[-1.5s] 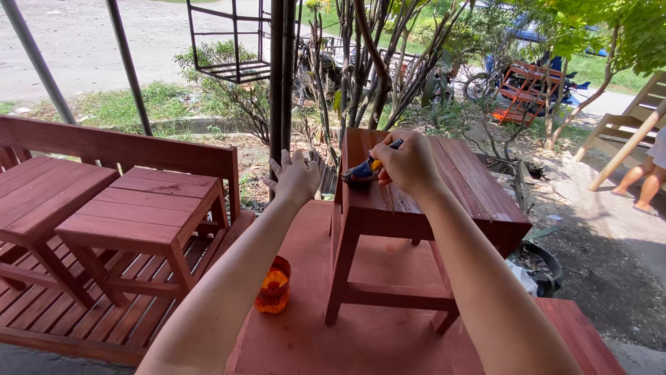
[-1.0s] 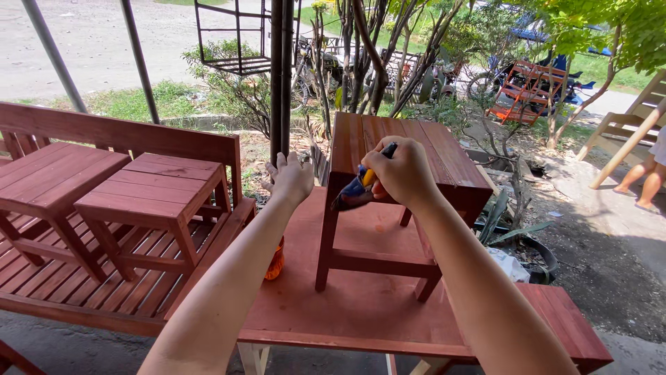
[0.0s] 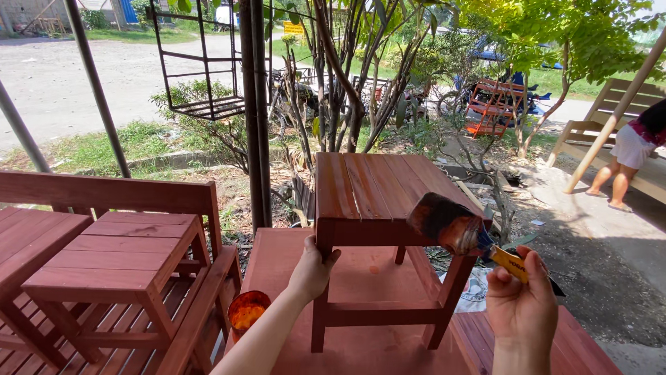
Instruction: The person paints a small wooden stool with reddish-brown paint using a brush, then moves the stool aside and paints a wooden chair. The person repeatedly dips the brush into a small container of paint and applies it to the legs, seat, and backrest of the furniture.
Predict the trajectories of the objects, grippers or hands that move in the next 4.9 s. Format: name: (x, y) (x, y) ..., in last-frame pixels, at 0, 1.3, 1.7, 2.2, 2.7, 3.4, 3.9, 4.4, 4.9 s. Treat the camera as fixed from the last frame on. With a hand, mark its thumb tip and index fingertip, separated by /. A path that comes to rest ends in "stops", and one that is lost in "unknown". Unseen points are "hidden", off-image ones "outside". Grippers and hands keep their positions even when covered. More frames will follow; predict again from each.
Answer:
reddish-brown wooden stool: (387, 231) (389, 197) (384, 200) stops
paintbrush with yellow and black handle: (481, 242) (375, 168) (477, 175) (412, 170) (403, 171) (410, 159) (382, 158) (509, 166) (443, 163)
left hand: (337, 252)/(320, 241) (328, 206)/(316, 196) (320, 197)/(305, 189) (318, 197)/(302, 188) (317, 199)/(303, 191) (318, 198)/(303, 192) (316, 199)/(304, 195) (316, 193)/(301, 193) (317, 203)/(303, 195)
right hand: (540, 260)/(523, 257) (395, 173)/(395, 173) (498, 181)/(499, 178) (430, 176)/(430, 173) (419, 176)/(418, 173) (426, 164)/(426, 161) (398, 159)/(397, 158) (529, 167)/(529, 167) (453, 171)/(454, 169)

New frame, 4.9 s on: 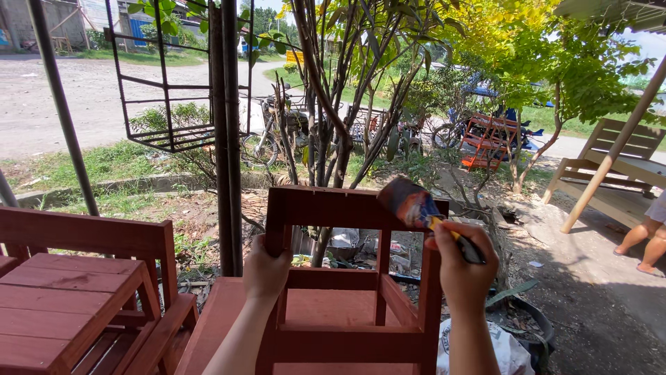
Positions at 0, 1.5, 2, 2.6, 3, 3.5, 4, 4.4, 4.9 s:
reddish-brown wooden stool: (354, 269) (356, 275) (360, 271) (358, 273) (363, 270) (370, 265) (372, 269) (363, 271) (353, 271)
paintbrush with yellow and black handle: (429, 217) (395, 228) (402, 225) (318, 218) (382, 208) (330, 198) (317, 203) (421, 209) (479, 225)
left hand: (287, 249)/(272, 239) (288, 255)/(278, 248) (291, 255)/(280, 247) (293, 251)/(280, 243) (294, 251)/(282, 242) (302, 247)/(287, 238) (304, 248)/(290, 239) (297, 249)/(285, 244) (287, 251)/(275, 243)
right hand: (441, 227)/(442, 224) (404, 249)/(408, 249) (400, 242)/(406, 244) (332, 230)/(336, 230) (392, 216)/(396, 216) (327, 217)/(331, 219) (316, 222)/(322, 223) (424, 224)/(428, 225) (478, 243)/(484, 244)

